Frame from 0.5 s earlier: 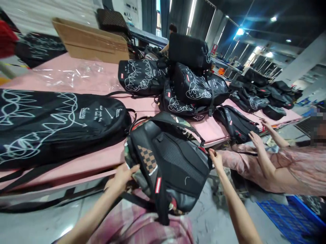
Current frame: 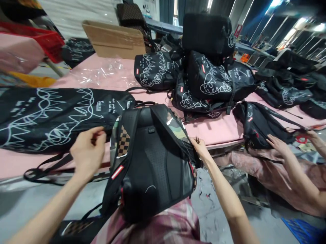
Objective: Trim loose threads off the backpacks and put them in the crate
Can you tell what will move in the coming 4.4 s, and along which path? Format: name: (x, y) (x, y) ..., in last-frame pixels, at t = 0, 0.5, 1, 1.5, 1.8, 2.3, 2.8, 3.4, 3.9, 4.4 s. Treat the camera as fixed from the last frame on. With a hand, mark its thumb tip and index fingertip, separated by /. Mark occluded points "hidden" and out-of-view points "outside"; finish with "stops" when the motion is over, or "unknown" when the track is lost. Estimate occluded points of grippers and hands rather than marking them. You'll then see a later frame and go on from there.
checkered and camo backpack with mesh back: (153, 159) (144, 158) (139, 165) (136, 167) (142, 163) (141, 167) (136, 167) (135, 166) (135, 167) (142, 165)
small thread snips: (197, 140) (185, 158) (184, 149) (170, 149) (201, 142) (186, 167) (186, 145) (179, 143) (180, 141) (199, 177)
left hand: (110, 136)/(109, 132) (163, 154)/(157, 144) (159, 148)/(160, 149) (163, 150)/(162, 154) (157, 199)/(150, 206) (162, 136)/(166, 139) (169, 129)/(166, 130) (169, 130)/(166, 130) (169, 130)/(166, 130) (178, 131)/(178, 134)
right hand: (190, 138)/(188, 141) (176, 157)/(179, 163) (180, 151)/(179, 145) (169, 151)/(170, 148) (196, 145)/(199, 140) (179, 171)/(176, 160) (183, 149)/(185, 140) (179, 146)/(181, 143) (183, 141)/(182, 140) (189, 184)/(188, 179)

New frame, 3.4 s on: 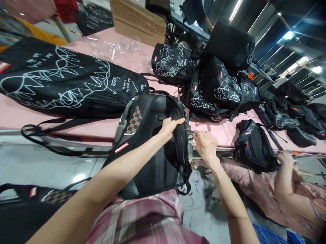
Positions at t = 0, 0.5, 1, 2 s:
small thread snips: (193, 134) (194, 132) (202, 167) (199, 165)
left hand: (186, 120)/(182, 120) (186, 120)/(182, 120) (192, 123)/(190, 126) (197, 148)/(192, 153)
right hand: (193, 135)/(194, 133) (197, 132)/(196, 131) (192, 171)/(191, 167) (199, 166)/(200, 164)

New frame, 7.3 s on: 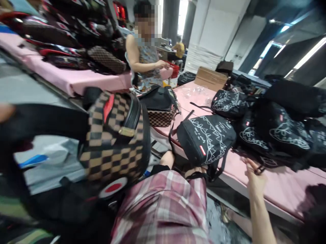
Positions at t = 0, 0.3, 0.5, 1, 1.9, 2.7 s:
checkered backpack with camo strap and red corners: hidden (187, 167) (197, 170) (198, 160) (197, 157) (196, 157)
small thread snips: (259, 170) (280, 185) (250, 180) (251, 179) (239, 174) (222, 164)
right hand: (247, 165)/(248, 161) (266, 173)/(261, 165) (242, 174)/(235, 169) (242, 174)/(237, 168) (236, 174)/(237, 170) (225, 166)/(224, 162)

